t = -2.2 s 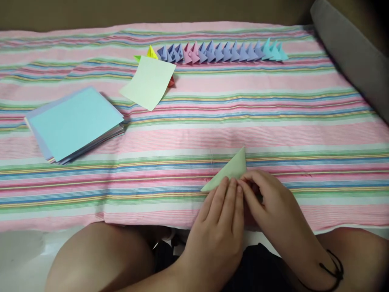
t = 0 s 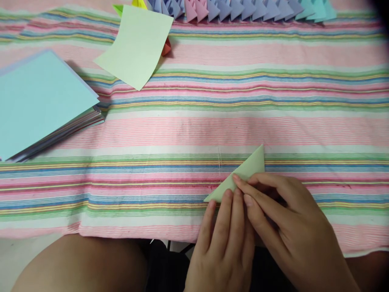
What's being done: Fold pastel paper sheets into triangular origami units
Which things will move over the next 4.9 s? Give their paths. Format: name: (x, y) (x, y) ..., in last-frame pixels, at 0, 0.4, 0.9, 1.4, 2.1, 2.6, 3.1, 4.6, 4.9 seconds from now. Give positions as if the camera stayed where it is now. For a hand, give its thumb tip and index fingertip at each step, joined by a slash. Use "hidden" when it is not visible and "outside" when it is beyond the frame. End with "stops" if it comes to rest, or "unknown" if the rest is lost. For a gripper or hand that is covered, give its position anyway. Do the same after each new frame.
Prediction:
light green folded origami paper: (243, 175) (243, 174) (243, 176) (241, 178) (242, 181) (241, 181) (241, 181) (278, 238) (279, 242)
left hand: (245, 236)/(250, 204) (246, 236)/(250, 203) (248, 236)/(250, 203) (243, 246)/(240, 208) (222, 242)/(224, 205) (217, 240)/(222, 208) (225, 240)/(217, 202) (243, 241)/(244, 214) (257, 279)/(238, 224)
right hand: (250, 202)/(235, 178) (251, 202)/(236, 176) (252, 201)/(236, 178) (250, 200)/(237, 179) (249, 199)/(235, 180) (249, 199)/(235, 179) (247, 197)/(235, 179) (280, 253)/(254, 217) (278, 246)/(251, 220)

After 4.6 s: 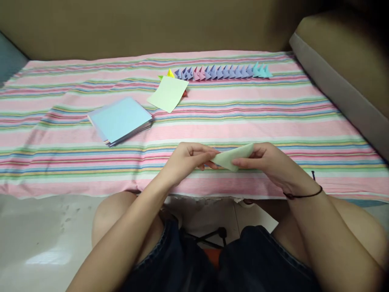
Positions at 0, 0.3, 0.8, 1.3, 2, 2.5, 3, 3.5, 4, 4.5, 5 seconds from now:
light green folded origami paper: (233, 157) (233, 158) (240, 163) (235, 166) (236, 169) (239, 154) (227, 151) (233, 156) (234, 156) (236, 155) (261, 161)
left hand: (217, 152)/(221, 154) (222, 163)/(218, 157) (220, 158)/(219, 148) (221, 163)/(220, 163) (213, 167)/(214, 168) (206, 148)/(216, 163) (213, 159)/(212, 153) (216, 161)/(218, 156) (216, 162)/(218, 157) (226, 169)/(220, 161) (223, 171)/(211, 159)
right hand: (233, 162)/(227, 158) (233, 160)/(225, 159) (232, 159)/(226, 156) (224, 165)/(223, 165) (226, 169)/(224, 166) (236, 160)/(234, 158) (230, 164)/(236, 131) (226, 159)/(225, 153) (226, 159)/(224, 155) (229, 156)/(229, 153) (255, 160)/(253, 154)

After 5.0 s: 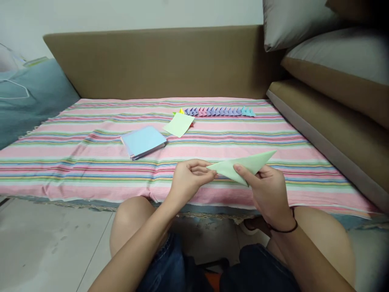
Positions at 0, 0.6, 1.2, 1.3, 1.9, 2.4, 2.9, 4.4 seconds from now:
light green folded origami paper: (241, 167) (268, 206) (326, 250) (336, 278) (278, 223) (240, 175) (224, 171) (220, 168)
left hand: (217, 172)/(211, 166) (233, 218)/(224, 205) (222, 264)/(209, 224) outside/(245, 245) (248, 223)/(235, 208) (221, 170)/(215, 163) (219, 179)/(215, 173) (215, 177)/(214, 177)
right hand: (237, 166)/(238, 164) (256, 203)/(255, 193) (311, 245)/(307, 226) (304, 252)/(296, 229) (269, 213)/(261, 198) (235, 172)/(233, 167) (220, 174)/(225, 176) (222, 186)/(215, 189)

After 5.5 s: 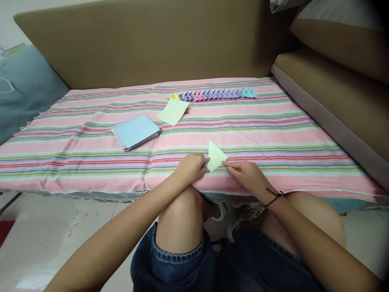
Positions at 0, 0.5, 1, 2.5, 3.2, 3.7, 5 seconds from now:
light green folded origami paper: (215, 157) (216, 156) (216, 156) (229, 156) (227, 160) (231, 156) (225, 157)
left hand: (209, 171)/(208, 167) (208, 171)/(208, 167) (208, 169)/(208, 168) (231, 138)/(226, 148) (230, 146)/(228, 151) (233, 146)/(229, 146) (230, 142)/(227, 144)
right hand: (229, 167)/(223, 163) (221, 174)/(212, 170) (241, 160)/(234, 155) (233, 146)/(230, 146) (228, 153)/(228, 158) (232, 148)/(229, 148) (230, 144)/(228, 147)

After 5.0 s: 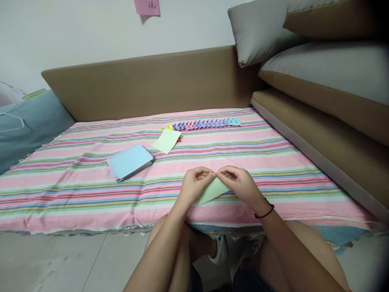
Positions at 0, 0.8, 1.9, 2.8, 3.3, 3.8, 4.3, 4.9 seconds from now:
light green folded origami paper: (215, 188) (210, 173) (216, 177) (215, 176) (221, 174) (221, 178) (225, 179) (232, 180)
left hand: (218, 174)/(216, 174) (205, 166)/(202, 165) (213, 170)/(209, 170) (208, 167)/(206, 167) (223, 178)/(219, 166) (217, 179)/(219, 167) (219, 182)/(217, 166) (223, 183)/(221, 163)
right hand: (218, 174)/(217, 177) (214, 176)/(212, 173) (224, 167)/(218, 168) (217, 176)/(213, 169) (224, 177)/(225, 183) (222, 173)/(218, 174) (225, 174)/(218, 168) (229, 172)/(229, 166)

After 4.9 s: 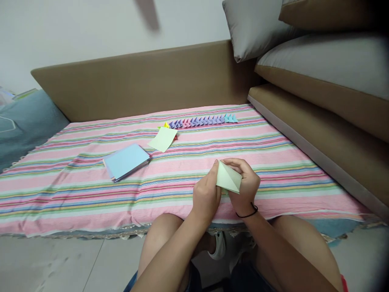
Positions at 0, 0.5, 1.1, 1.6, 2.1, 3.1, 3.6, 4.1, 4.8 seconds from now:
light green folded origami paper: (228, 178) (222, 181) (230, 181) (217, 183) (214, 177) (210, 169) (211, 169) (214, 179) (215, 183)
left hand: (218, 180)/(217, 161) (212, 176)/(214, 165) (211, 168)/(218, 163) (207, 167)/(207, 168) (206, 169)/(206, 169) (205, 168)/(205, 165) (209, 170)/(208, 167) (211, 174)/(213, 170) (213, 176)/(211, 173)
right hand: (225, 169)/(224, 163) (227, 172)/(221, 168) (229, 172)/(224, 167) (222, 173)/(220, 165) (226, 164)/(225, 156) (215, 172)/(218, 162) (219, 169)/(219, 168) (216, 176)/(218, 160) (222, 172)/(220, 173)

